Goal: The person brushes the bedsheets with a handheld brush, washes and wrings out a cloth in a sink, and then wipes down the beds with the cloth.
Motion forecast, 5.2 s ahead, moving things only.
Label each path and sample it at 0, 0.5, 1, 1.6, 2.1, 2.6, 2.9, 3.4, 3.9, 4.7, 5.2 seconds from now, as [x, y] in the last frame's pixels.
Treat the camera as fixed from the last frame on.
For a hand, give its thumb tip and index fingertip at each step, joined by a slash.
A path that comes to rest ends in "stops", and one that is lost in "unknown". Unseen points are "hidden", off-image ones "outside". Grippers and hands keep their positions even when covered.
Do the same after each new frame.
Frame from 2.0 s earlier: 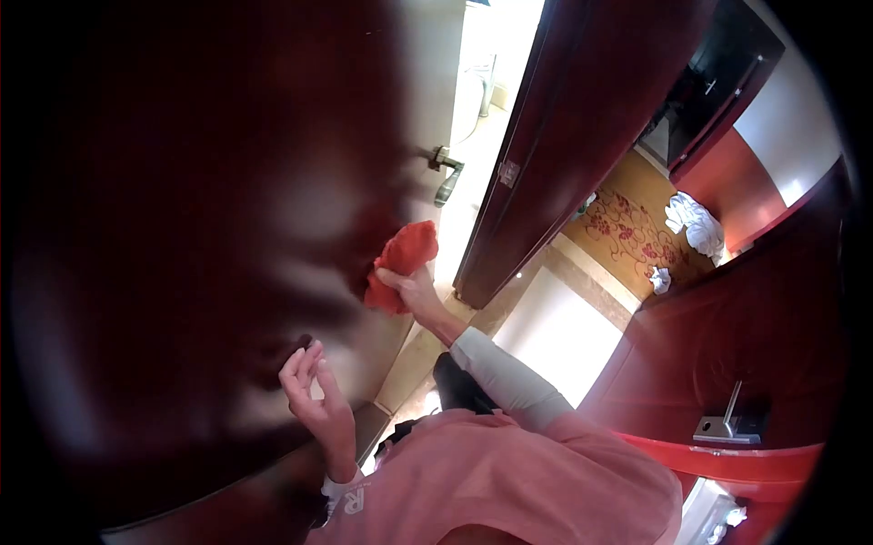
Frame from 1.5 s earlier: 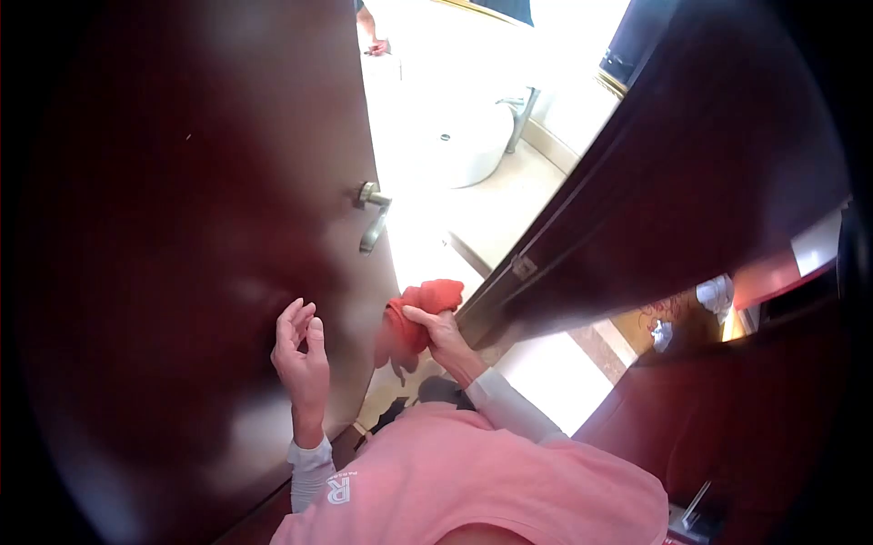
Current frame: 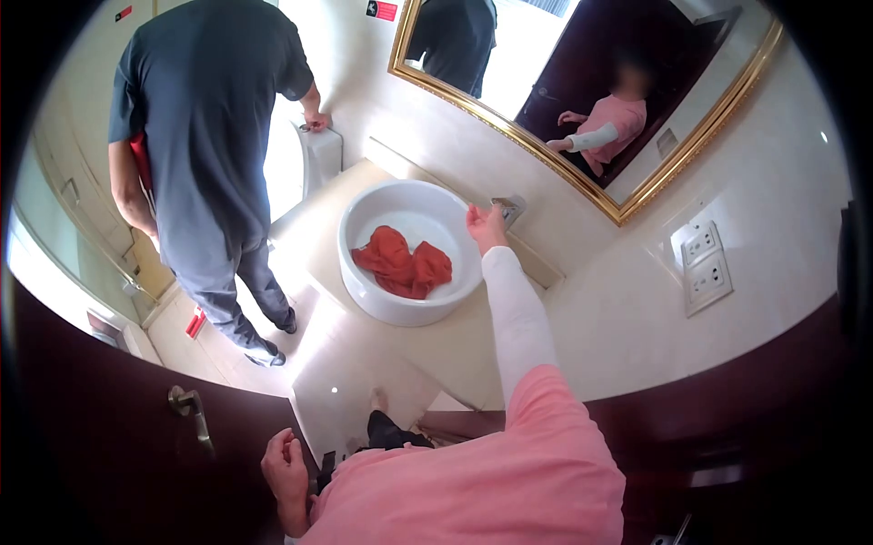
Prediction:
red cloth: [402, 264] [402, 264] [402, 264] [414, 250] [434, 244] [435, 248] [426, 222] [413, 253] [419, 238] [413, 241] [426, 214]
left hand: [294, 441]/[289, 431] [322, 394]/[318, 386] [343, 382]/[338, 374] [347, 382]/[341, 375] [356, 372]/[351, 364] [356, 375]/[352, 370] [361, 363]/[358, 357] [361, 366]/[357, 359] [363, 373]/[356, 366] [369, 363]/[364, 356] [372, 342]/[368, 335]
right hand: [495, 202]/[483, 205] [510, 210]/[501, 206] [477, 224]/[474, 229] [444, 221]/[439, 219] [438, 260]/[437, 242] [415, 259]/[421, 251] [453, 198]/[444, 196] [422, 267]/[422, 245] [436, 214]/[427, 212] [426, 215]/[419, 214] [435, 246]/[433, 232]

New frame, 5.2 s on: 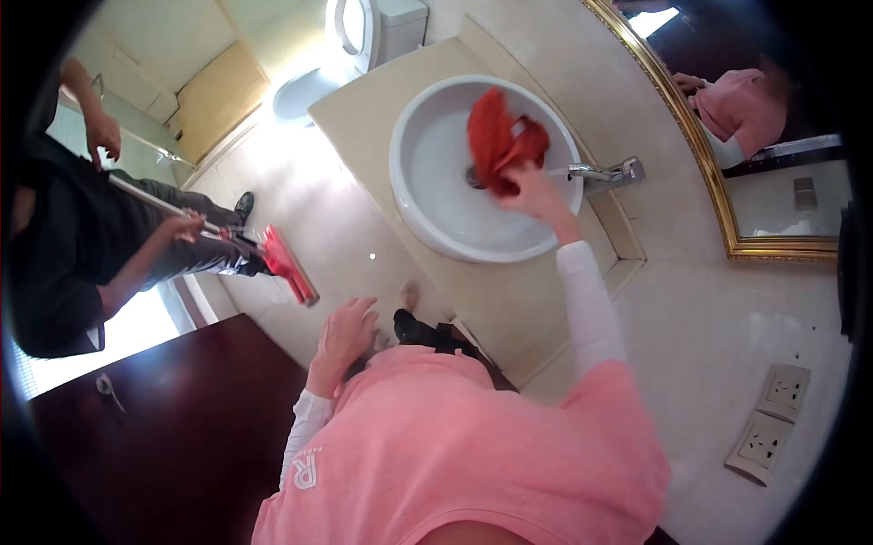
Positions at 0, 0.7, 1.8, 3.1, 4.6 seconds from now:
red cloth: [502, 142] [484, 157] [532, 139] [497, 135] [513, 132]
left hand: [373, 315]/[373, 301] [376, 304]/[376, 290] [502, 85]/[511, 89] [513, 148]/[528, 142] [466, 173]/[468, 119]
right hand: [504, 189]/[507, 167] [515, 127]/[515, 125] [574, 143]/[581, 145] [528, 173]/[531, 156] [563, 126]/[559, 127]

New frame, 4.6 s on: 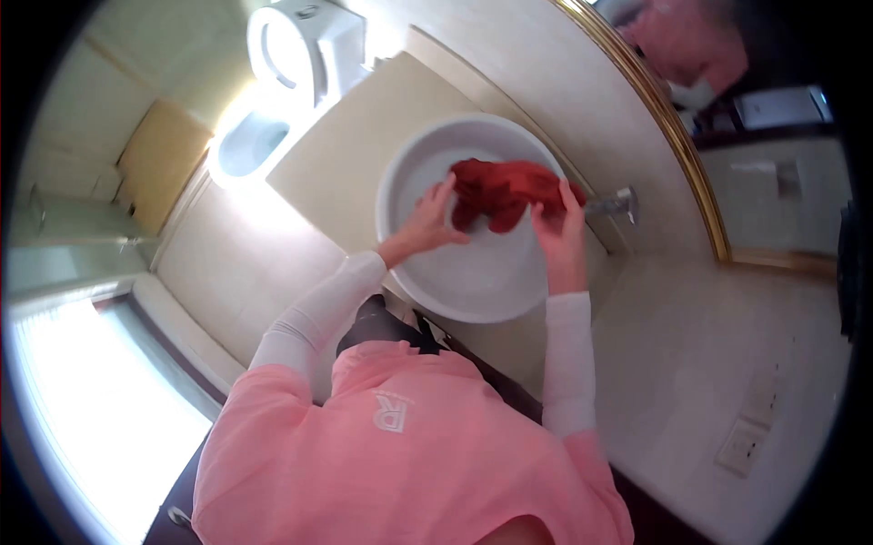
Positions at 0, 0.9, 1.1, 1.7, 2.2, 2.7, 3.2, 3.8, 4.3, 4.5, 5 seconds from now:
red cloth: [507, 191] [498, 194] [499, 183] [552, 222] [408, 115] outside [420, 131] [511, 201] [496, 217] [489, 215] [526, 194]
left hand: [464, 241]/[453, 177] [493, 185]/[499, 133] [493, 169]/[500, 125] [549, 231]/[555, 169] [374, 81]/[395, 79] outside [410, 94]/[425, 85] [497, 127]/[541, 133] [518, 190]/[520, 180] [506, 192]/[506, 182] [480, 117]/[535, 144]
right hand: [562, 181]/[556, 179] [614, 235]/[639, 230] [603, 232]/[627, 220] [596, 262]/[564, 216] [451, 100]/[454, 86] outside [478, 117]/[435, 121] [553, 225]/[489, 179] [494, 209]/[484, 205] [469, 214]/[490, 201] [562, 214]/[492, 181]

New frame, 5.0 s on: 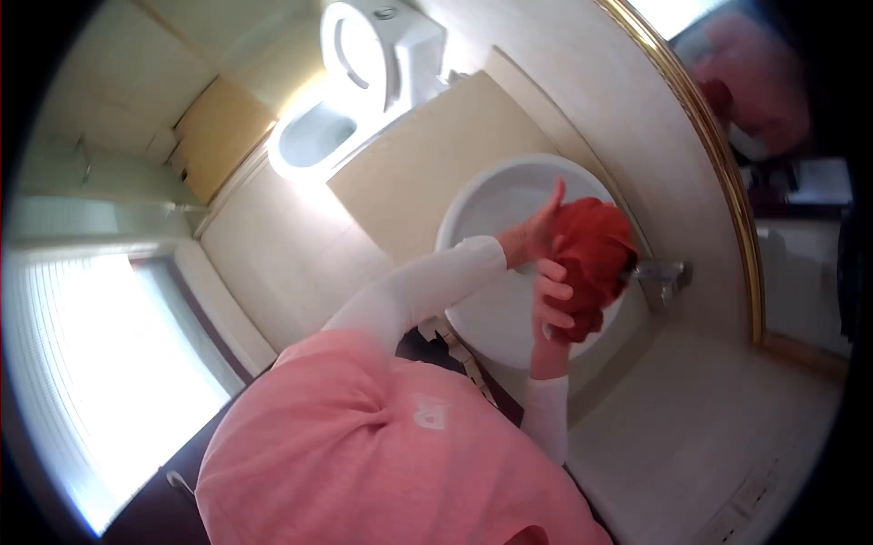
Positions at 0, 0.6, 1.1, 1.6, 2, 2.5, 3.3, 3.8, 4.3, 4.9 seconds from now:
red cloth: [589, 262] [573, 275] [551, 265] [538, 257] [595, 386] [528, 454] outside outside outside outside
left hand: [558, 172]/[605, 204] [606, 252]/[606, 240] [572, 237]/[571, 230] [550, 204]/[553, 210] [513, 262]/[524, 262] [525, 263]/[531, 257] outside outside outside outside
right hand: [619, 290]/[561, 249] [580, 279]/[546, 278] [558, 273]/[536, 269] [550, 274]/[537, 269] [599, 408]/[588, 386] [533, 475]/[529, 456] outside outside outside outside

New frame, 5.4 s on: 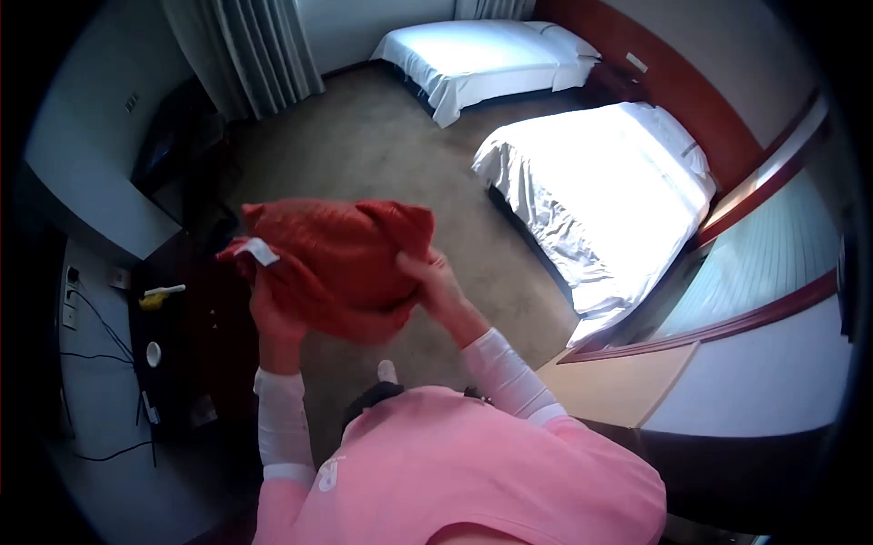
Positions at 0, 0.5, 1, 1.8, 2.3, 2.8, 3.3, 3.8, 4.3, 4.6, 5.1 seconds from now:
red cloth: [341, 263] [438, 104] [466, 26] [489, 24] [534, 28] [569, 17] [586, 29] [566, 24] [548, 44] [545, 54] [545, 64]
left hand: [253, 272]/[272, 243] [373, 109]/[380, 104] [443, 50]/[446, 54] [489, 21]/[496, 25] [527, 26]/[531, 31] [543, 18]/[548, 22] [563, 12]/[562, 17] [546, 12]/[540, 13] [545, 51]/[544, 51] [535, 57]/[532, 55] [533, 63]/[530, 63]
right hand: [406, 258]/[394, 242] [516, 81]/[509, 82] [453, 26]/[455, 24] [522, 23]/[524, 27] [558, 28]/[550, 29] [599, 12]/[599, 13] [617, 33]/[620, 35] [586, 20]/[586, 22] [576, 50]/[575, 51] [562, 56]/[561, 57] [555, 62]/[553, 62]

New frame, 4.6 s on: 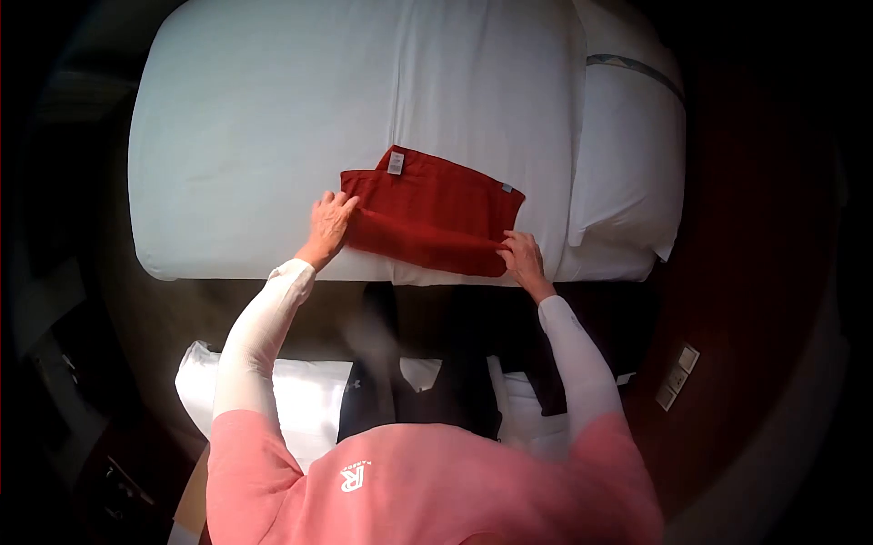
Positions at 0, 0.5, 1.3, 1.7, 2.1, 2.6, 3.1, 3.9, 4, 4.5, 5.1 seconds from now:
red cloth: [431, 213] [416, 227] [423, 125] [417, 302] [513, 75] [467, 304] [339, 77] [401, 238] [432, 162] [429, 307] [531, 200]
left hand: [349, 220]/[355, 204] [376, 203]/[384, 191] [370, 142]/[398, 124] [370, 292]/[383, 285] [461, 68]/[489, 59] [433, 314]/[448, 301] [281, 109]/[306, 84] [331, 220]/[357, 212] [361, 148]/[396, 138] [380, 323]/[396, 309] [458, 210]/[491, 197]
right hand: [498, 250]/[500, 245] [469, 236]/[478, 223] [472, 160]/[454, 136] [471, 303]/[459, 293] [572, 102]/[550, 80] [522, 324]/[504, 310] [404, 74]/[382, 64] [469, 247]/[449, 233] [506, 186]/[483, 165] [470, 323]/[460, 310] [559, 226]/[552, 210]

